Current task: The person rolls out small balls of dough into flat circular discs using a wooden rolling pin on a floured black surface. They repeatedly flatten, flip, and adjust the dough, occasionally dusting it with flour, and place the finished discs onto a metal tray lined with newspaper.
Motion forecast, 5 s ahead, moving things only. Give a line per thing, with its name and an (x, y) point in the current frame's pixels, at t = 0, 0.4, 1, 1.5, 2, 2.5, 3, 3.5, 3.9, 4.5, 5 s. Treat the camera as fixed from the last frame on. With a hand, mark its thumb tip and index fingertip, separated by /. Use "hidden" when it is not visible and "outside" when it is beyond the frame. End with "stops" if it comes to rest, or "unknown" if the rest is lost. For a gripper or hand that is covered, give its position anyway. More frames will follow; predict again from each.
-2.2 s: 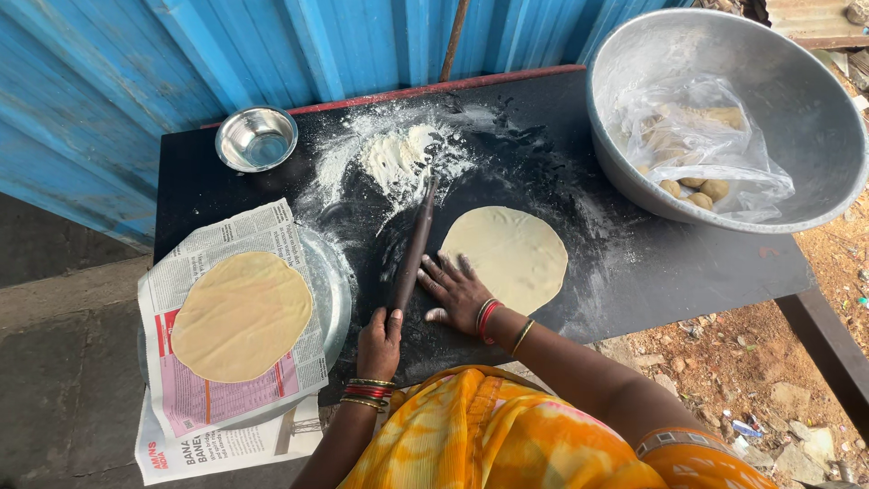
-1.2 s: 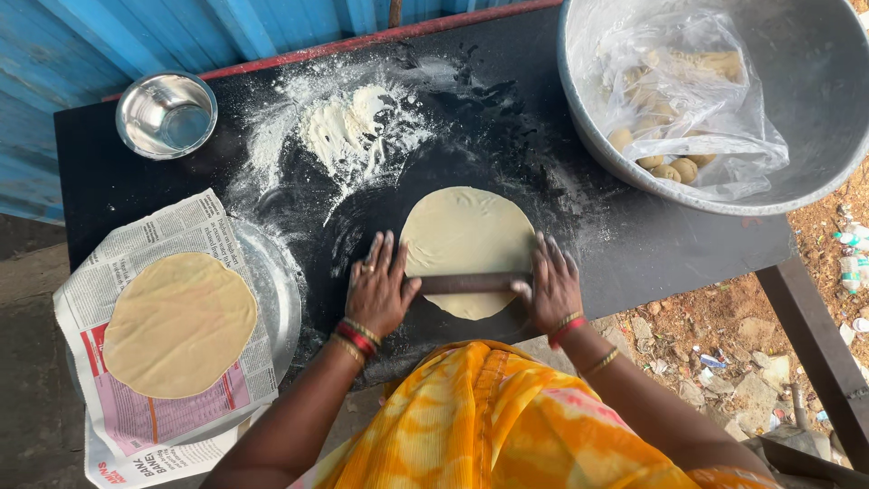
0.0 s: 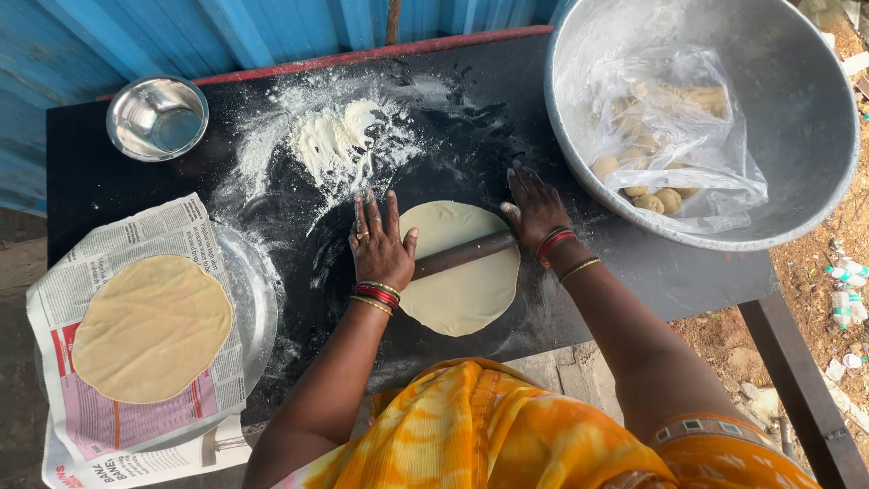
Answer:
wooden rolling pin: (459, 255) (475, 254) (472, 241) (463, 274) (448, 274) (438, 265) (438, 240) (434, 324) (336, 238) (324, 242) (324, 242)
large flat dough disc: (454, 268) (454, 268) (454, 268) (454, 268) (454, 268) (454, 268) (454, 268) (454, 268) (451, 272) (350, 308) (348, 391)
left hand: (419, 236)/(395, 197) (435, 236)/(413, 198) (427, 217)/(407, 180) (425, 283)/(399, 244) (412, 284)/(384, 246) (396, 277)/(367, 242) (391, 208)/(374, 166) (378, 355)/(374, 316) (311, 292)/(297, 264) (348, 306)/(346, 276) (354, 392)/(331, 337)
right hand: (508, 212)/(517, 177) (520, 202)/(526, 170) (520, 193)/(530, 163) (501, 229)/(502, 194) (485, 219)/(486, 186) (481, 238)/(490, 202) (496, 221)/(518, 192) (516, 294)/(522, 273) (517, 255)/(529, 248) (344, 381)/(308, 354) (380, 350)/(370, 301)

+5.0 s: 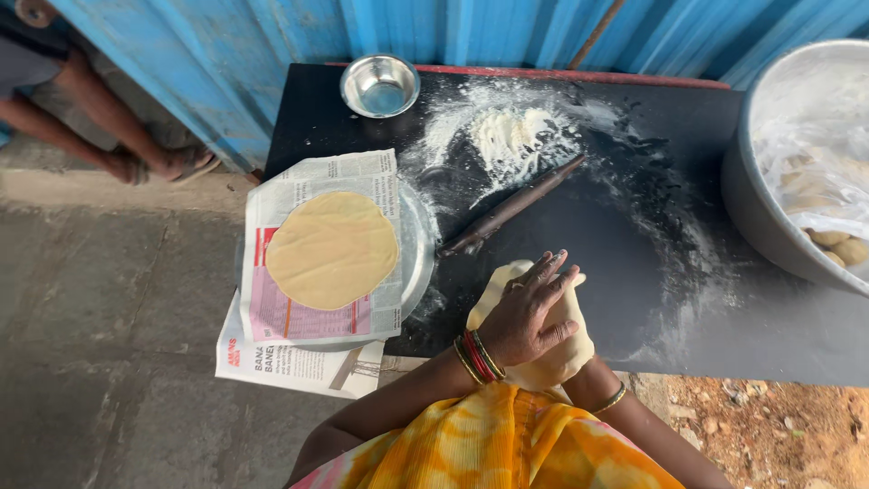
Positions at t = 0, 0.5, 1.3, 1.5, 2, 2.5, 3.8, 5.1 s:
wooden rolling pin: (513, 206) (513, 206) (513, 206) (537, 201) (546, 208) (523, 207) (461, 209) (454, 210)
large flat dough disc: (532, 326) (403, 193) (326, 248) stops
small dough ball: hidden hidden hidden hidden hidden (853, 240) (511, 171) (568, 136)
left hand: (570, 315)/(565, 261) (317, 342)/(300, 323) (464, 275)/(449, 238) (497, 252)/(481, 215) (504, 251)/(494, 225) (498, 262)/(482, 257) (476, 277)/(464, 279) (474, 283)/(461, 286)
right hand: (572, 298)/(556, 261) (358, 223)/(358, 181) (728, 261)/(729, 239) outside (834, 236)/(835, 218) (848, 249)/(846, 229) (508, 181)/(514, 159) (566, 157)/(565, 136)

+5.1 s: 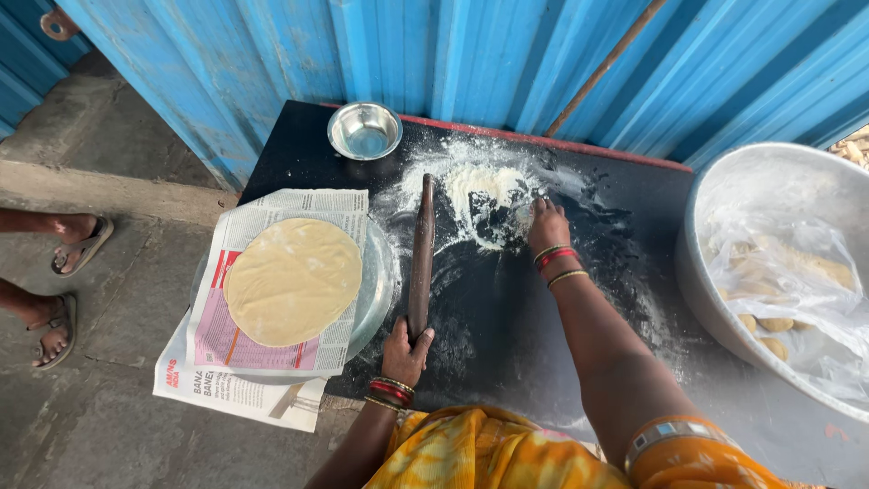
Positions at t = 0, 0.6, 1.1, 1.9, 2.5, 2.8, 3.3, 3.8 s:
wooden rolling pin: (421, 261) (426, 268) (502, 344) (504, 323) (485, 270) (508, 344) (508, 313) (510, 306)
small dough ball: (540, 206) (488, 274) (512, 329) (512, 329) (524, 313) (512, 315) stops
left hand: (432, 334)/(420, 336) (434, 336)/(421, 338) (465, 332)/(450, 321) (471, 306)/(456, 297) (453, 294)/(440, 299) (474, 366)/(457, 356) (473, 304)/(463, 281) (479, 307)/(465, 293)
right hand: (536, 225)/(536, 206) (502, 298)/(489, 279) (550, 314)/(556, 317) (548, 302)/(556, 279) (482, 348)/(481, 297) (515, 328)/(544, 296) (544, 298)/(552, 272) (549, 294)/(553, 273)

